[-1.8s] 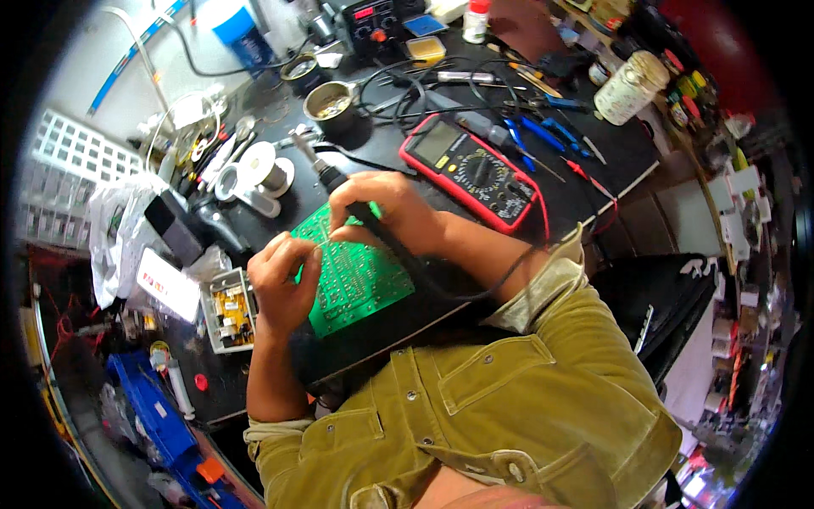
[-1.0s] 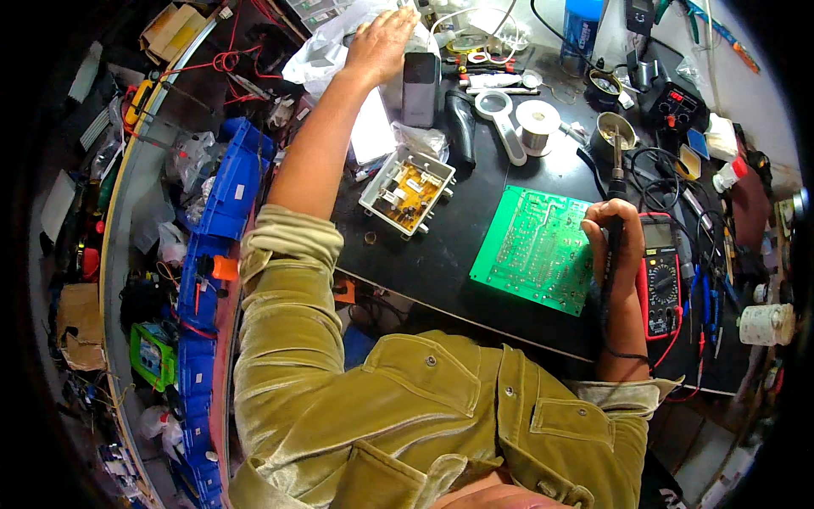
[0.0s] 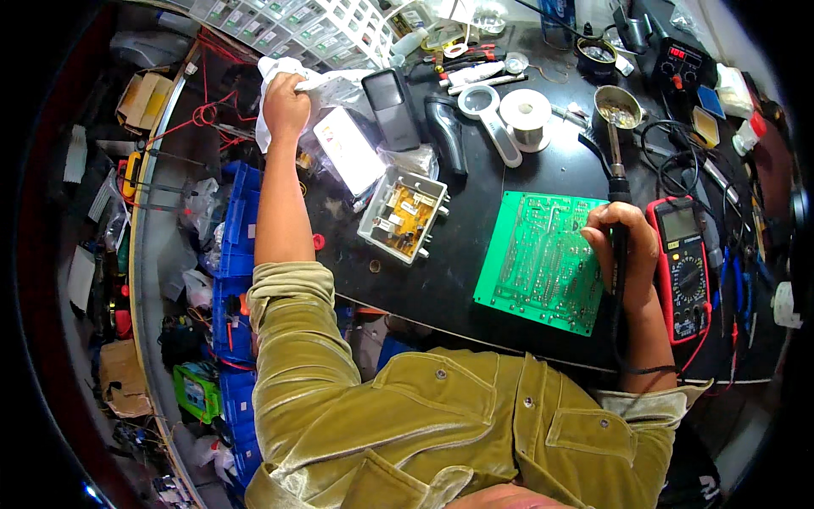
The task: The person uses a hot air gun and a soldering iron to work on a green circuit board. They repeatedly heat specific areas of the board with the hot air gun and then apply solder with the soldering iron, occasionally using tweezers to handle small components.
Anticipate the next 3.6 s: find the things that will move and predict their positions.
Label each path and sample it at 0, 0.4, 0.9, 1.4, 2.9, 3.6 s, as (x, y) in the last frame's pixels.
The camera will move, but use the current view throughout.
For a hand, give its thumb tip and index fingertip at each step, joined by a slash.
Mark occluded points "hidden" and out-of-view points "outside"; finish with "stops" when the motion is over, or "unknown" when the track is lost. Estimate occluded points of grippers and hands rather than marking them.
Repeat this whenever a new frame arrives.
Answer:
black soldering iron: (619, 223) (627, 215) (625, 212) (628, 211) (635, 220) (653, 221)
white plastic bag: (309, 92) (317, 106) (315, 99) stops
dark grey power bank: (390, 109) (390, 109) (390, 109) (407, 61) outside hidden
left hand: (299, 90)/(304, 83) (296, 116)/(300, 106) (305, 104)/(307, 82) (437, 84)/(405, 62) outside (537, 236)/(550, 226)
right hand: (584, 228)/(600, 218) (590, 228)/(607, 217) (591, 227)/(608, 212) (595, 220)/(612, 211) (604, 216)/(622, 208) (616, 208)/(638, 199)

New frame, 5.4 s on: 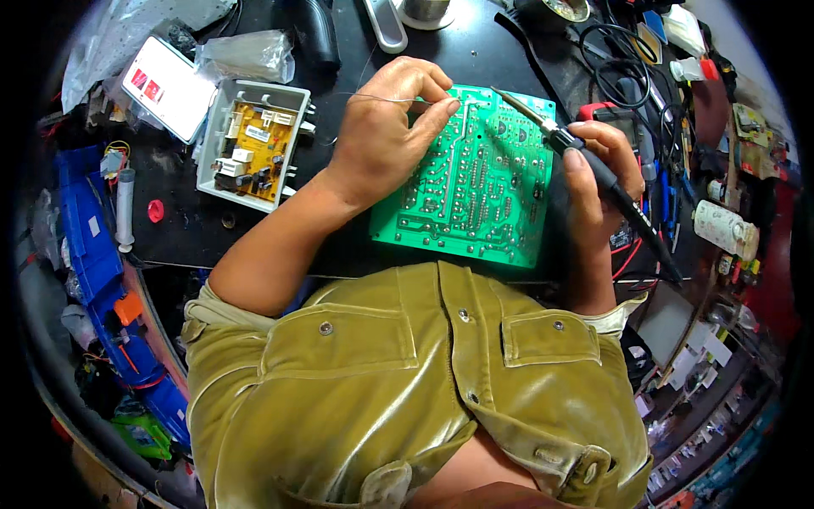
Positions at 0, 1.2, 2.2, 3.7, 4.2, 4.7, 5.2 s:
black soldering iron: (593, 168) (568, 181) (566, 184) (576, 179) stops
right hand: (566, 152)/(574, 129) (538, 173)/(557, 147) (538, 172)/(555, 149) (547, 167)/(563, 140) (544, 164)/(558, 140) stops

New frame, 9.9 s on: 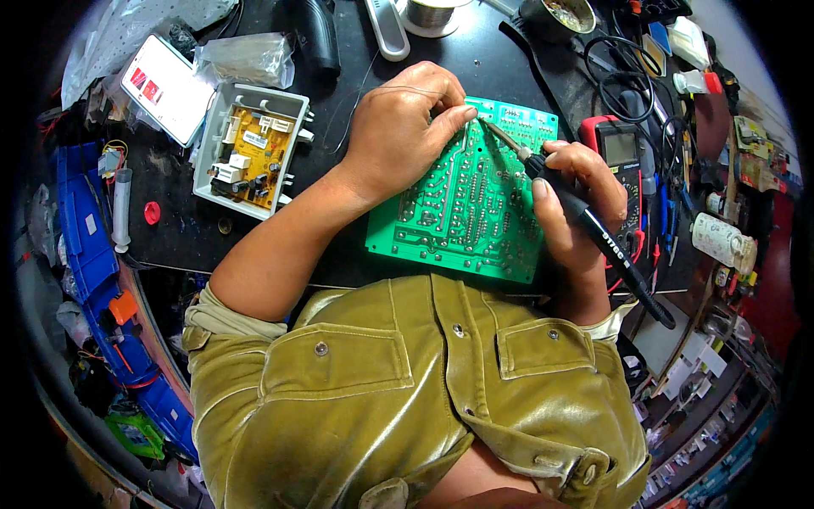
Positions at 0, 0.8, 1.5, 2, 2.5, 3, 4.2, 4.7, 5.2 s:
black soldering iron: hidden (571, 198) (571, 198) (582, 194) (618, 196) (742, 177) (553, 175) (625, 197) (751, 150)
thin piece of solder wire: (384, 88) (385, 87) (387, 87) (385, 78) (409, 76) (412, 81) (412, 143) (434, 114) (420, 101)
left hand: (466, 113)/(450, 111) (465, 114)/(452, 112) (469, 118)/(461, 109) (470, 104)/(459, 100) (453, 98)/(445, 99) (462, 103)/(451, 101) (469, 148)/(466, 136) (452, 131)/(459, 145) (449, 117)/(456, 126)

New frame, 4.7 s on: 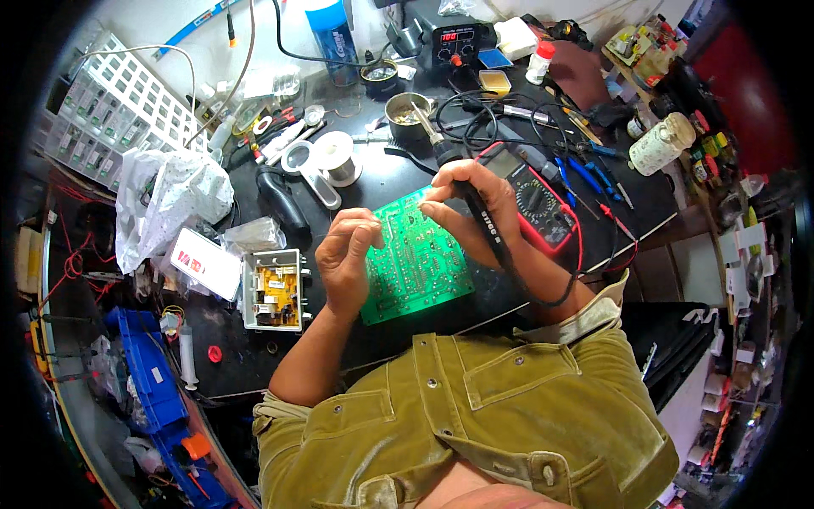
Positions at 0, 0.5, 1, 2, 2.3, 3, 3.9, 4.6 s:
black soldering iron: (468, 193) (586, 61) (539, 60) (538, 69) (547, 67) (473, 183) (458, 200) (456, 200)
thin piece of solder wire: (354, 225) (353, 224) (357, 226) (357, 225) (358, 223) (335, 224) (320, 232) (321, 231)
right hand: (428, 202)/(437, 180) (567, 43)/(552, 41) (518, 56)/(520, 55) (519, 68)/(517, 56) (524, 62)/(524, 58) (455, 185)/(463, 171) (441, 205)/(449, 192) (439, 206)/(449, 194)

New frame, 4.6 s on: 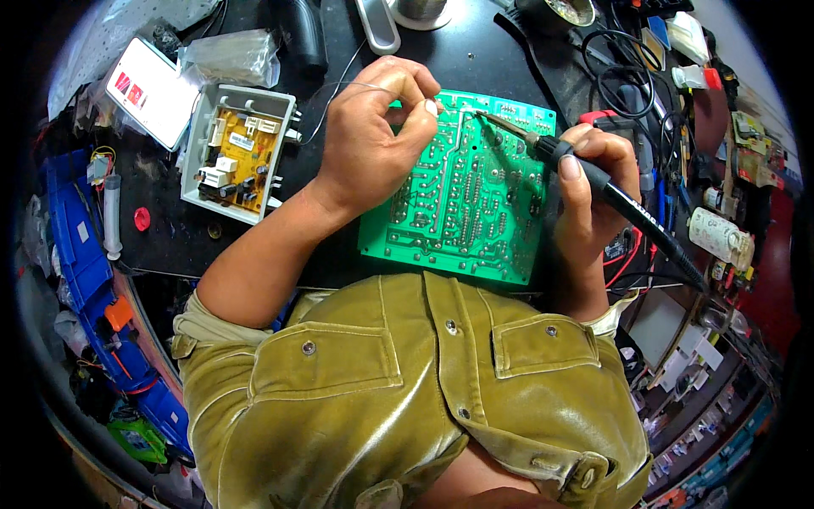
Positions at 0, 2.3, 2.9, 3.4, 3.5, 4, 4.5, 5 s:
thin piece of solder wire: (348, 83) (351, 81) (353, 80) (362, 83) (357, 92) (367, 92) (360, 83) (359, 82)
right hand: (560, 160)/(580, 154) (559, 159)/(577, 156) (567, 144)/(582, 142) (568, 140)/(582, 142) (561, 141)/(576, 144) (564, 137)/(577, 141) (569, 142)/(584, 140) (571, 139)/(585, 139)

